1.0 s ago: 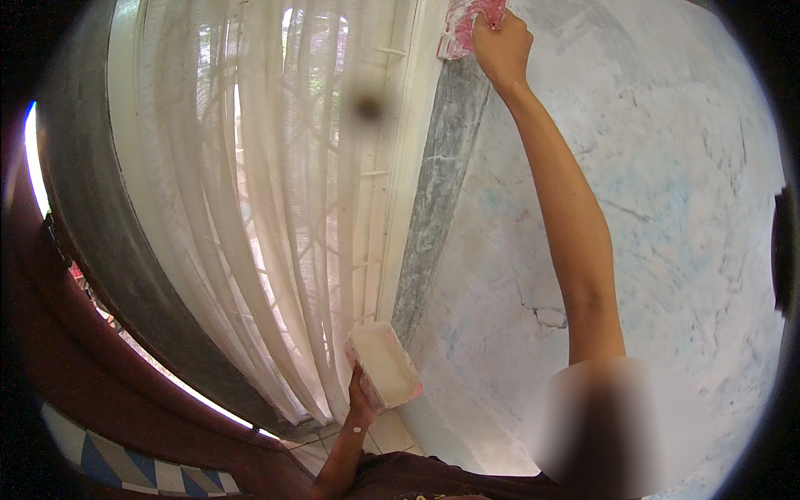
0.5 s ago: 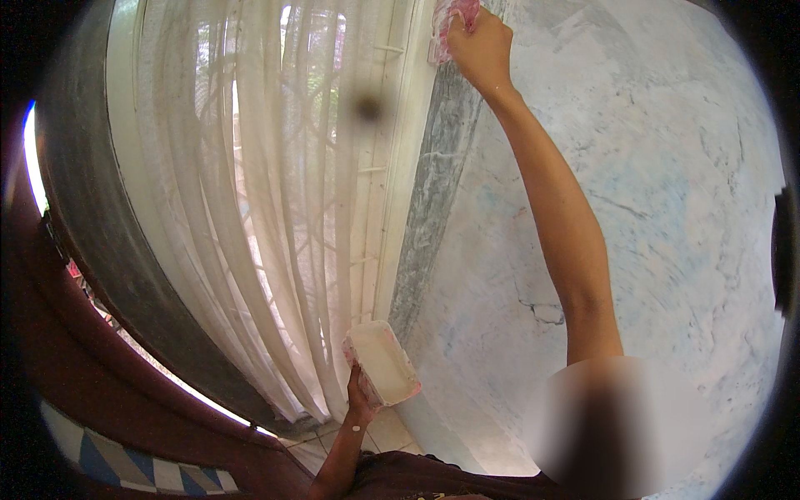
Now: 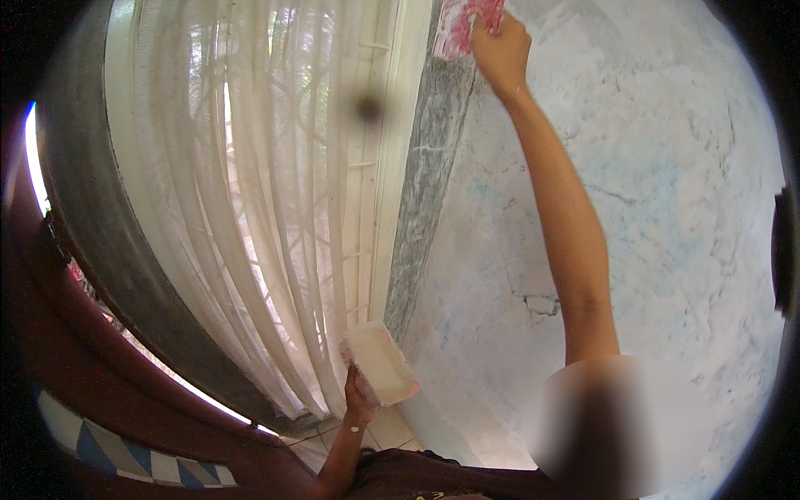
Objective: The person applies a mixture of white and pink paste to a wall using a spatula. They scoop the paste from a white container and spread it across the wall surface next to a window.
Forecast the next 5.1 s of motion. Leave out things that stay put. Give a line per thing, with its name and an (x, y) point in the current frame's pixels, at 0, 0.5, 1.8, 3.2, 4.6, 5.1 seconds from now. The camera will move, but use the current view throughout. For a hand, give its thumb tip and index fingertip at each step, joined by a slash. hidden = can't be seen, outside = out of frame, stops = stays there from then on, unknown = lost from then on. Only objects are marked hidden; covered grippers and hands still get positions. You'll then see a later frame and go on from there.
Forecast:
white plastic paste container: (380, 364) (379, 360) (375, 352) (443, 420) (369, 359) (361, 352)
wide pink spatula: (464, 27) outside (458, 176) (499, 423) (380, 365) (372, 357)
small paste-covered scraper: hidden hidden (484, 192) hidden outside outside
left hand: (351, 362)/(370, 350) (351, 358)/(368, 347) (346, 347)/(365, 334) (439, 411)/(445, 408) (335, 354)/(369, 341) (329, 348)/(359, 334)
right hand: (467, 13)/(464, 19) outside (476, 176)/(471, 171) (501, 427)/(501, 421) outside outside

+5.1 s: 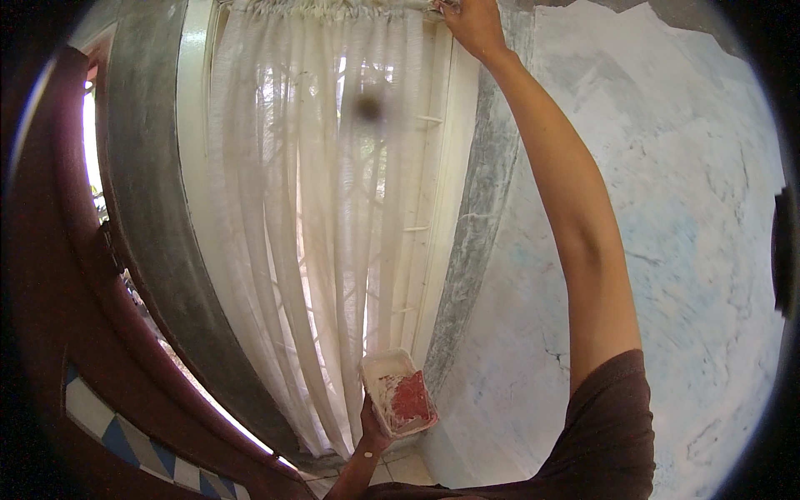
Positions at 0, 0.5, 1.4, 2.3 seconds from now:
white plastic paste container: (398, 394) (400, 394) (416, 399) (431, 464)
wide pink spatula: (408, 399) (409, 400) (426, 404) (445, 473)
small paste-covered scraper: (445, 6) (435, 16) (490, 288) (472, 470)
left hand: (367, 387)/(397, 377) (369, 391)/(392, 382) (384, 390)/(416, 381) (408, 461)/(426, 451)
right hand: (440, 4)/outside (434, 16)/(439, 7) (478, 294)/(479, 277) (454, 475)/(461, 468)

